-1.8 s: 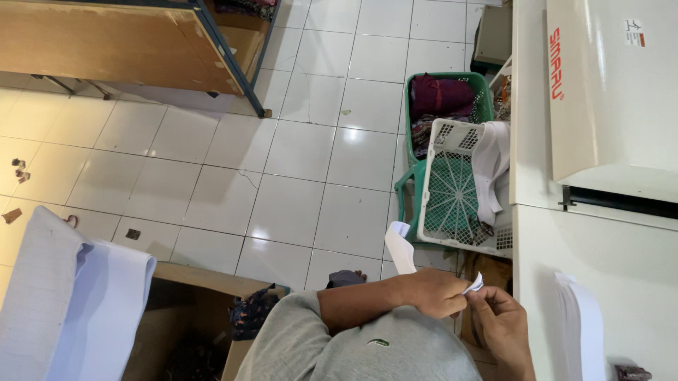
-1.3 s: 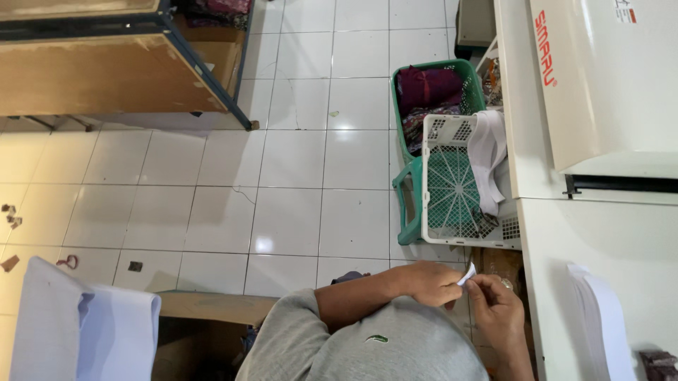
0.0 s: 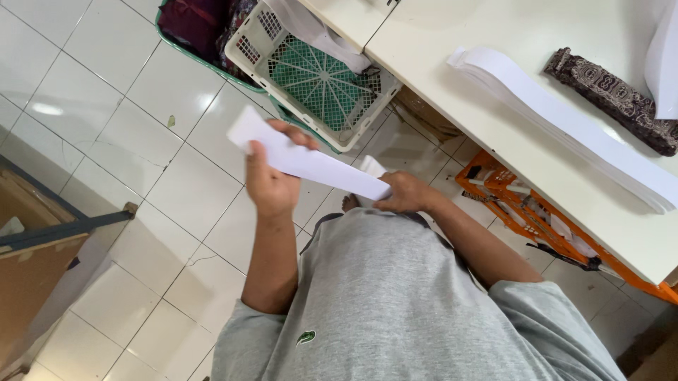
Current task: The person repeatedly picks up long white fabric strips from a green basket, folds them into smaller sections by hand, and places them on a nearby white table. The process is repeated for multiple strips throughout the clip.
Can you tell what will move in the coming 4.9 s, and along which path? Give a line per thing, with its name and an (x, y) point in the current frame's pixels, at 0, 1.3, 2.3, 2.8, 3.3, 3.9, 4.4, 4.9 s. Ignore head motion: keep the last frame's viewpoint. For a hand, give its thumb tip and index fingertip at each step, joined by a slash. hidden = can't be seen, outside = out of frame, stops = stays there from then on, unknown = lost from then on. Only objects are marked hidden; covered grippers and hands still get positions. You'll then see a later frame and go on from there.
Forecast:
white fabric strip bundle: (323, 169) (381, 182) (372, 172) (379, 161) (379, 157) (380, 165) (377, 174) (386, 191)
left hand: (251, 147)/(282, 132) (354, 193)/(362, 198) (363, 187)/(378, 196) (368, 191)/(383, 179) (370, 180)/(385, 180) (368, 181)/(372, 182) (363, 178)/(367, 167) (380, 182)/(383, 175)
right hand: (374, 209)/(373, 193) (393, 179)/(385, 164) (378, 152)/(373, 148) (394, 150)/(384, 143) (390, 161)/(378, 142) (390, 143)/(384, 136) (397, 146)/(387, 141) (409, 164)/(404, 163)

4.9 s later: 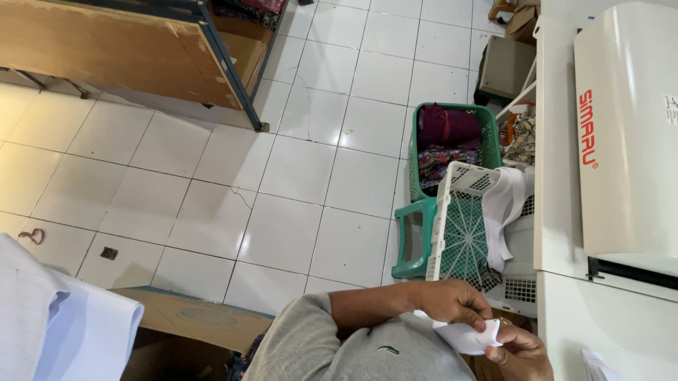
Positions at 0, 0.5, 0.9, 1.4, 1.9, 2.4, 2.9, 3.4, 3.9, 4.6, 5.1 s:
white fabric strip bundle: (464, 337) (463, 329) (477, 302) (427, 267) (469, 289) (459, 262) (512, 321) outside outside outside outside
left hand: (484, 329)/(484, 328) (489, 316)/(490, 313) (489, 293)/(476, 287) (490, 309)/(482, 300) (476, 291)/(465, 284) (462, 264)/(452, 261) (523, 325)/(521, 317) (583, 345)/(607, 343) (573, 342)/(602, 334) outside/(646, 366) outside
right hand: (493, 346)/(493, 341) (503, 321)/(501, 315) (512, 312)/(499, 314) (498, 312)/(489, 311) (473, 304)/(470, 306) (465, 348)/(460, 345) (522, 337)/(521, 334) outside outside outside outside

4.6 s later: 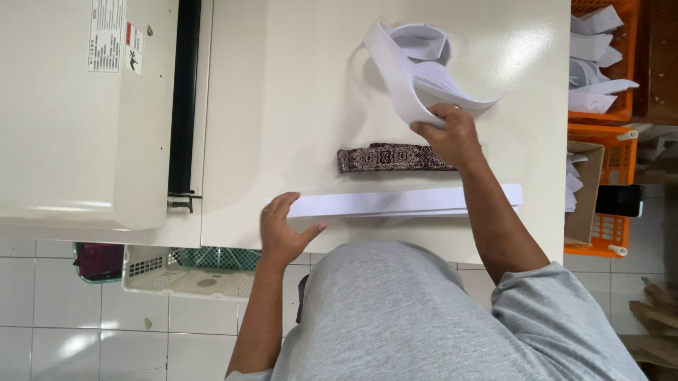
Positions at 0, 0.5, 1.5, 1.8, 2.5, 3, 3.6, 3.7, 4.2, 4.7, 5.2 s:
white fabric strip bundle: (390, 66) (350, 188) outside outside outside outside outside outside outside outside outside
left hand: (325, 228)/(302, 196) (289, 148)/(330, 125) outside outside outside outside outside outside outside outside outside
right hand: (412, 130)/(417, 122) (385, 226)/(389, 220) (361, 376)/(347, 339) outside outside outside outside outside outside outside outside

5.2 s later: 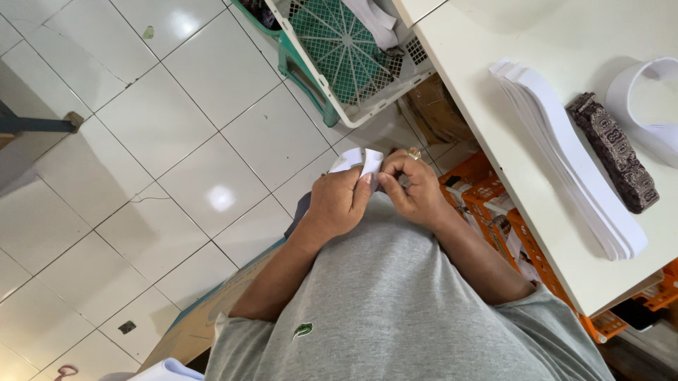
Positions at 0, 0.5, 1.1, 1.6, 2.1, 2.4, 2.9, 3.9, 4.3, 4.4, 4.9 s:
white fabric strip bundle: (360, 163) (346, 157) (334, 157) (244, 156) (273, 176) (297, 185) (363, 158) (334, 173) (338, 189) (342, 192) (352, 180)
left hand: (370, 177)/(368, 184) (357, 168)/(351, 173) (328, 156)/(344, 156) (135, 160)/(151, 135) (139, 206)/(146, 191) (141, 221)/(132, 226) (337, 191)/(340, 208) (339, 191)/(348, 198) (347, 201)/(354, 211) (349, 202)/(359, 204) (354, 196)/(364, 202)
right hand: (379, 175)/(385, 177) (379, 190)/(379, 186) (388, 173)/(389, 147) (375, 185)/(375, 174) (417, 164)/(420, 152) (421, 156)/(416, 149) (340, 201)/(333, 190) (341, 200)/(333, 178) (355, 187)/(353, 190) (360, 192)/(352, 195) (370, 189)/(361, 183)

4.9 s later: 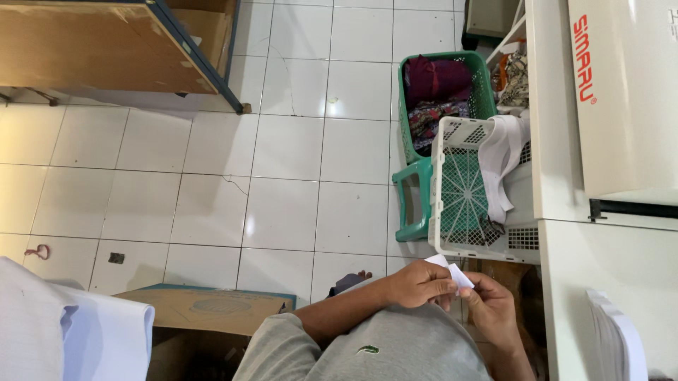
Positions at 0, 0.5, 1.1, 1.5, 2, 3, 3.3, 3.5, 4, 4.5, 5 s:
white fabric strip bundle: (453, 273) (455, 271) (439, 286) (436, 279) (439, 267) (414, 256) (410, 255) (424, 262) (579, 333) outside outside
left hand: (451, 285)/(452, 295) (449, 274)/(447, 291) (450, 274)/(449, 272) (457, 265)/(449, 264) (458, 266)/(447, 266) (418, 244)/(409, 246) (418, 235)/(409, 237) (441, 249)/(432, 248) (552, 332)/(571, 307) (642, 320)/(669, 312) (597, 302)/(628, 298)
right hand: (463, 290)/(455, 281) (459, 287)/(452, 273) (464, 274)/(464, 266) (466, 269)/(461, 263) (468, 263)/(461, 265) (452, 294)/(448, 296) (499, 319)/(499, 317) (506, 318)/(509, 312) outside/(652, 377) outside outside

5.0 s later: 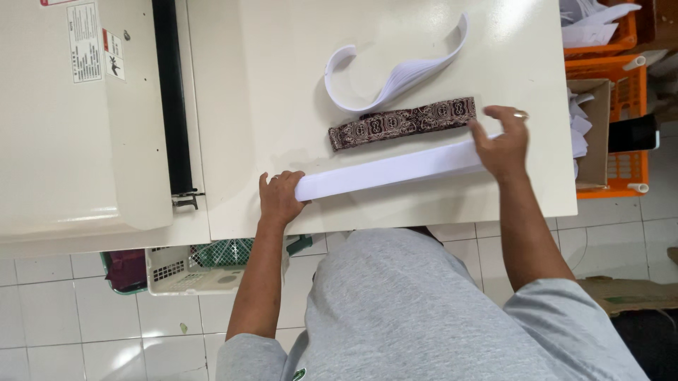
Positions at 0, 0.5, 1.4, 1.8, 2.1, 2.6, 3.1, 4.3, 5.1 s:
white fabric strip bundle: (397, 169) (392, 194) stops
white fabric strip bundle: hidden (407, 94) outside outside outside outside outside outside outside
left hand: (310, 204)/(302, 174) (309, 236)/(269, 201) outside outside outside outside outside outside outside
right hand: (471, 123)/(486, 112) (346, 116)/(348, 107) outside outside outside/(257, 367) outside outside outside outside

